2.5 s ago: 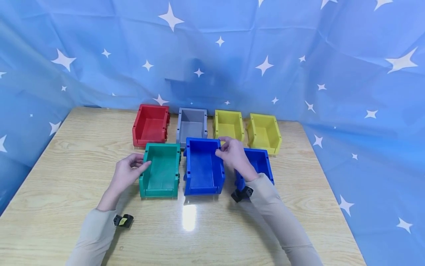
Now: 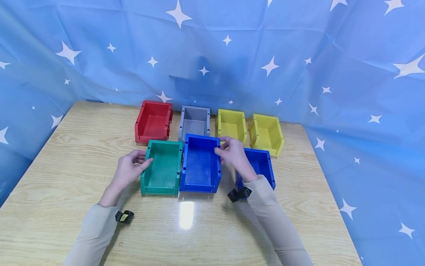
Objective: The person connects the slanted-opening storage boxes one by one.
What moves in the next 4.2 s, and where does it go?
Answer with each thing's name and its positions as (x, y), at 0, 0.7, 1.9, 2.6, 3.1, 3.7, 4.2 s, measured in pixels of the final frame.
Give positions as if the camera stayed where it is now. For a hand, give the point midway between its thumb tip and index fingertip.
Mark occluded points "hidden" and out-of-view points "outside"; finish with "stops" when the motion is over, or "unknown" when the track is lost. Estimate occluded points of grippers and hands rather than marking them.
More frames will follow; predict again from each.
right hand: (222, 144) (222, 145) (221, 144) (220, 142) (182, 152) (165, 155) (163, 161)

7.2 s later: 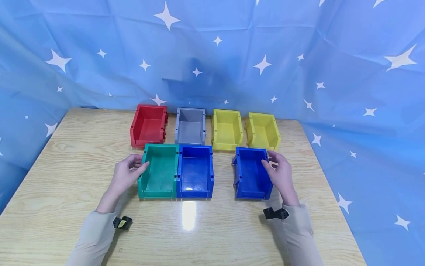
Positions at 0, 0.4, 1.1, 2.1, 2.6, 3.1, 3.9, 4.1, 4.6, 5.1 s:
blue storage bin: (252, 174) (252, 174) (251, 174) (239, 168) (235, 166) stops
right hand: (271, 156) (271, 159) (270, 161) (261, 154) (256, 152) (255, 151) (254, 151) (253, 148) (217, 146) (203, 153)

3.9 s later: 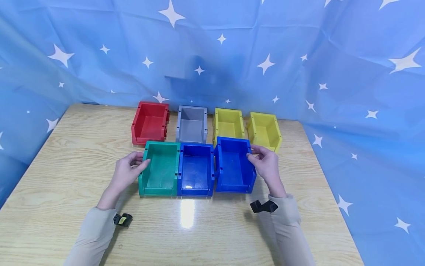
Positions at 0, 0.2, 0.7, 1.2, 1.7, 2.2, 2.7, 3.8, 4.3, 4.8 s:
right hand: (255, 150) (255, 148) (219, 145) (204, 152) unknown

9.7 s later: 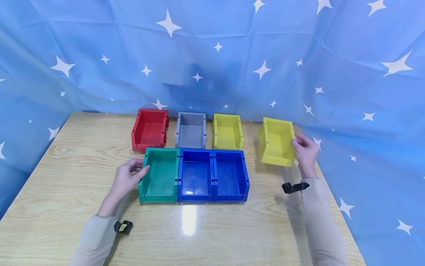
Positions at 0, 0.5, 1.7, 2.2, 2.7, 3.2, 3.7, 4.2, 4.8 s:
yellow storage bin: (278, 142) (278, 153) (269, 170) (268, 170) (267, 171) (267, 171) (268, 170) (268, 172) (264, 175)
right hand: (300, 137) (302, 147) (293, 162) (292, 162) (290, 163) (280, 153) (242, 156) (235, 162) (231, 166)

